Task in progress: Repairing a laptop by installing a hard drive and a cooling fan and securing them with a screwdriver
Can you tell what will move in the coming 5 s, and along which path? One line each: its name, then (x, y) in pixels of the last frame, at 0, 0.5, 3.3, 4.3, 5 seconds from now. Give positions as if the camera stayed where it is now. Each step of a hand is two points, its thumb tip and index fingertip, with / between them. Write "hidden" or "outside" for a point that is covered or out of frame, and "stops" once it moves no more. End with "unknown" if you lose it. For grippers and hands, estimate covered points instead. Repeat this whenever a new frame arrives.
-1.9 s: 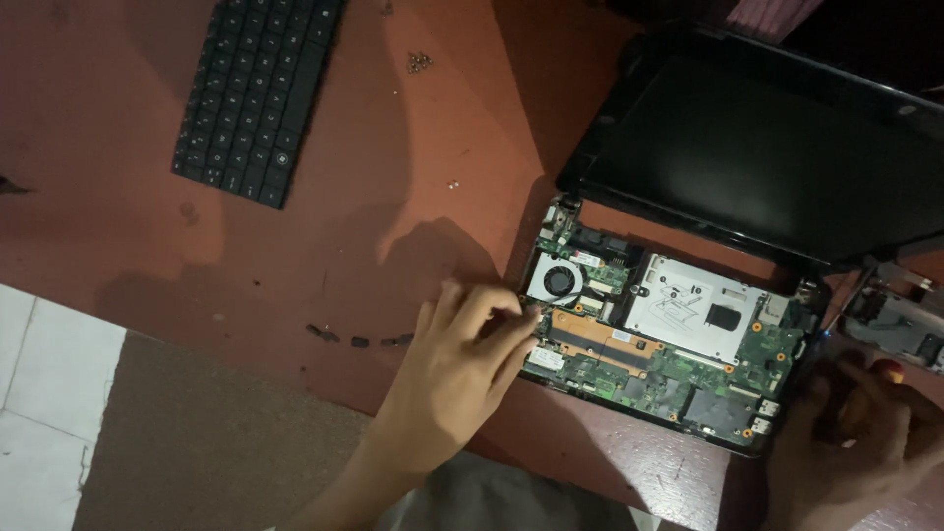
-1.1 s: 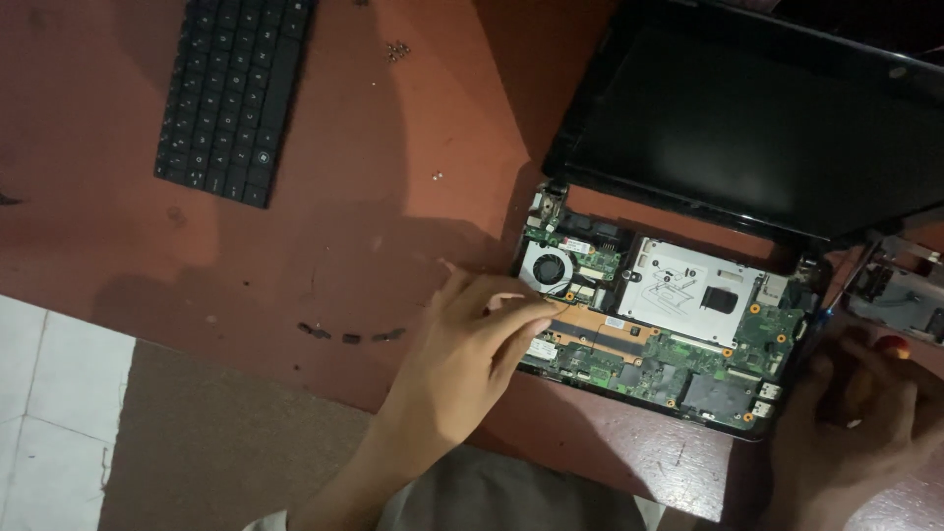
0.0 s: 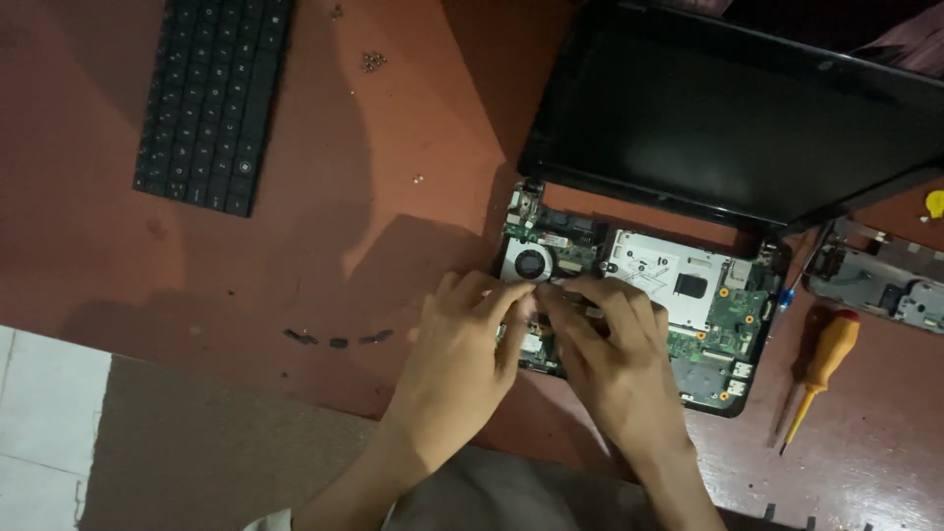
left hand: (523, 311)/(528, 289) (513, 303)/(515, 278) (275, 347)/(272, 346) (519, 386)/(551, 361) (528, 389)/(558, 361)

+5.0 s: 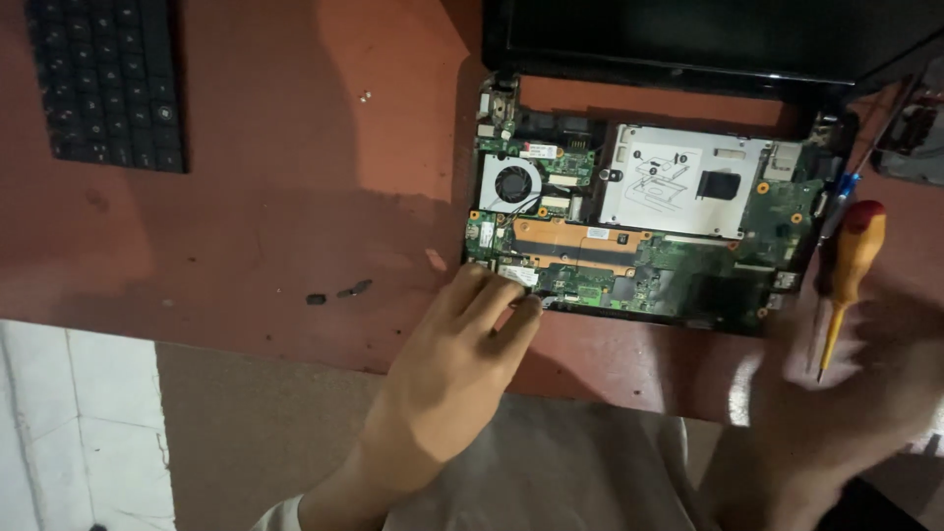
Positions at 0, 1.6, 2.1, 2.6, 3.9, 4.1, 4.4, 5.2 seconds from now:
yellow screwdriver with red cap: (847, 280) (871, 239) hidden hidden (831, 436) (751, 330) (643, 347) (630, 345)
left hand: (510, 338)/(539, 305) (476, 345)/(492, 310) (249, 317)/(243, 296) (399, 398)/(399, 376) (572, 383)/(525, 289) (521, 343)/(510, 295) (513, 342)/(512, 320) (498, 342)/(512, 322)
right hand: (788, 299)/(841, 285) (837, 258)/(868, 303) unknown

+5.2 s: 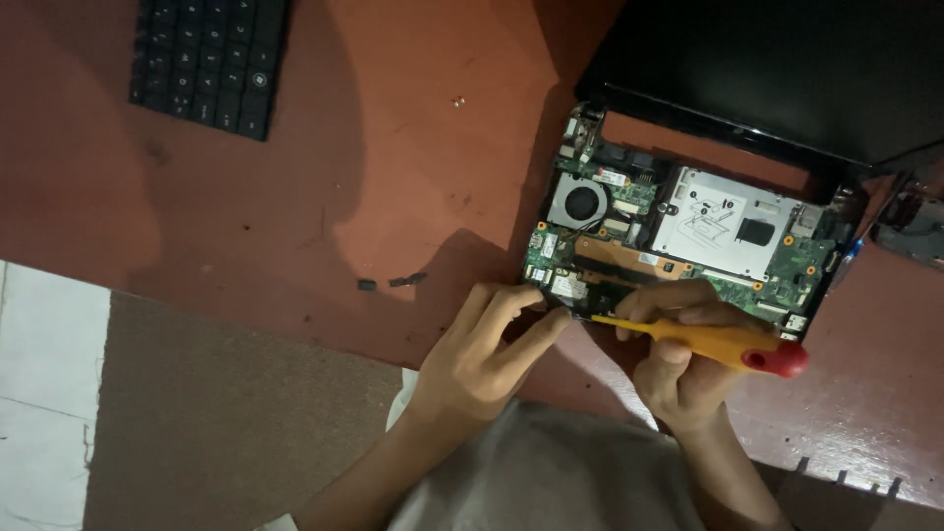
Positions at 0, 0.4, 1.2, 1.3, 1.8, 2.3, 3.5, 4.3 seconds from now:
yellow screwdriver with red cap: (699, 341) (692, 343) (670, 356) (661, 362) (632, 361) (653, 355) (649, 347) (636, 356)
left hand: (542, 332)/(565, 313) (536, 333)/(564, 316) (372, 302)/(362, 276) (354, 301)/(345, 272) (367, 305)/(369, 279) (359, 301)/(364, 279) (486, 332)/(493, 322) (555, 355)/(580, 331)
right hand: (666, 347)/(670, 320) (654, 343)/(670, 320) (656, 379)/(719, 386) (683, 398)/(745, 392) (646, 393)/(667, 405) (649, 384)/(681, 397) (652, 386)/(687, 388) (625, 387)/(651, 389)

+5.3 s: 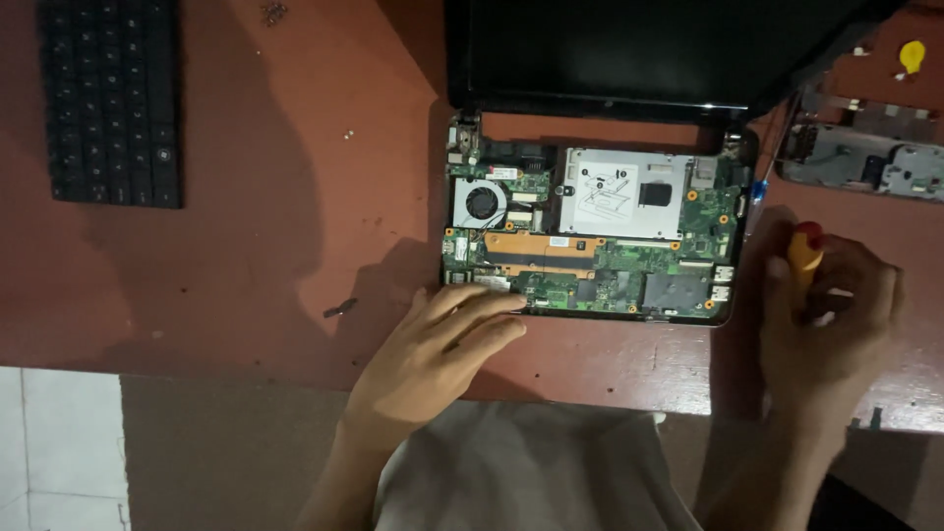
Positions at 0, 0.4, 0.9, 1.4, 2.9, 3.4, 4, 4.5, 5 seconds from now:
yellow screwdriver with red cap: (801, 273) (788, 290) stops
right hand: (785, 262)/(832, 254) (614, 330)/(619, 320) (545, 346)/(537, 318) (557, 340)/(560, 306) (547, 325)/(541, 296) (557, 330)/(534, 302) (558, 337)/(549, 310) (542, 328)/(543, 316) (547, 336)/(542, 313)

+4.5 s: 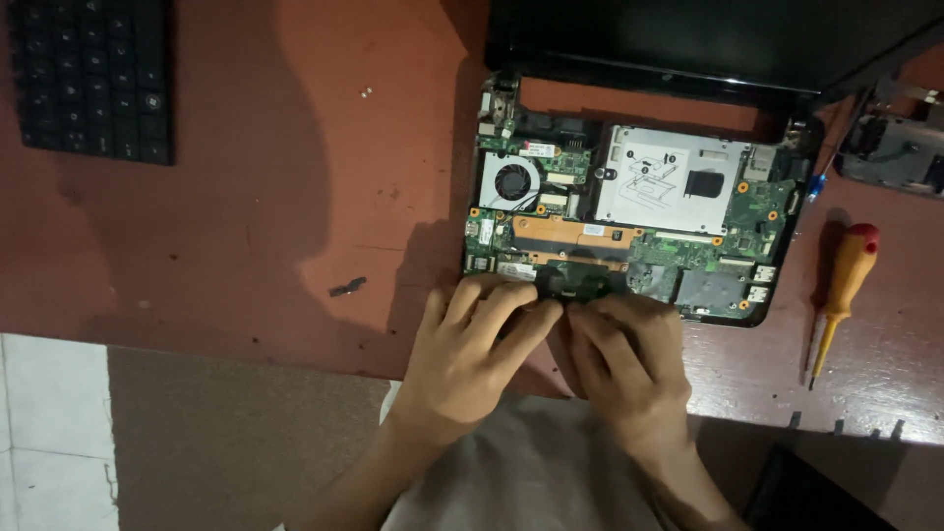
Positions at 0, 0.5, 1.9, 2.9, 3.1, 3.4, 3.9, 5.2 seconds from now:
right hand: (569, 319)/(574, 309) (573, 327)/(572, 304) (579, 320)/(576, 305) (583, 321)/(576, 298) (586, 319)/(576, 303) (588, 320)/(577, 305) (684, 330)/(716, 326) (840, 279)/(888, 270)

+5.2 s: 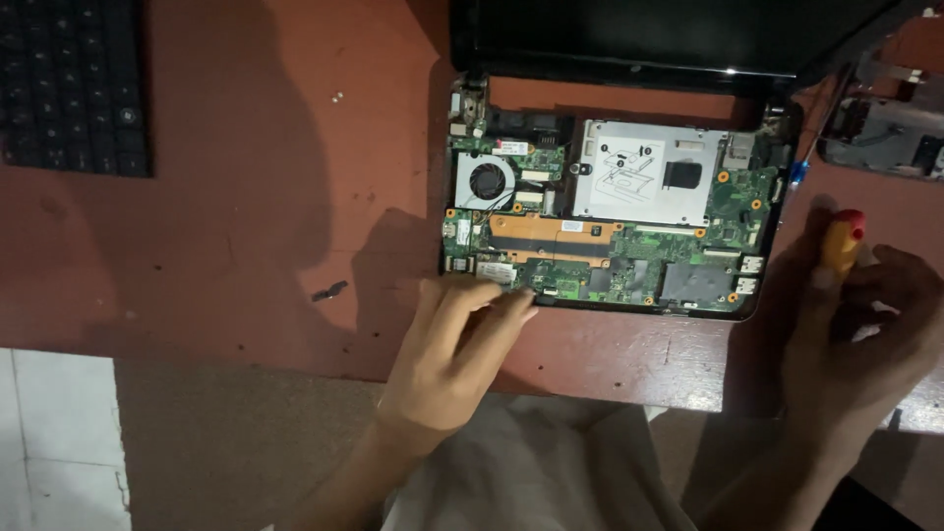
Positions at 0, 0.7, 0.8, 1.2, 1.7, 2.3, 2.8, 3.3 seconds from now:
left hand: (525, 319)/(529, 289) (519, 325)/(526, 306) (517, 327)/(529, 306) (522, 327)/(531, 304) (521, 335)/(528, 303) (518, 333)/(527, 301) (308, 350)/(281, 312) (302, 318)/(295, 301)
right hand: (835, 267)/(883, 255) (828, 263)/(855, 250) (830, 257)/(857, 252) (830, 261)/(861, 245) (830, 263)/(866, 242) (821, 263)/(851, 248) unknown

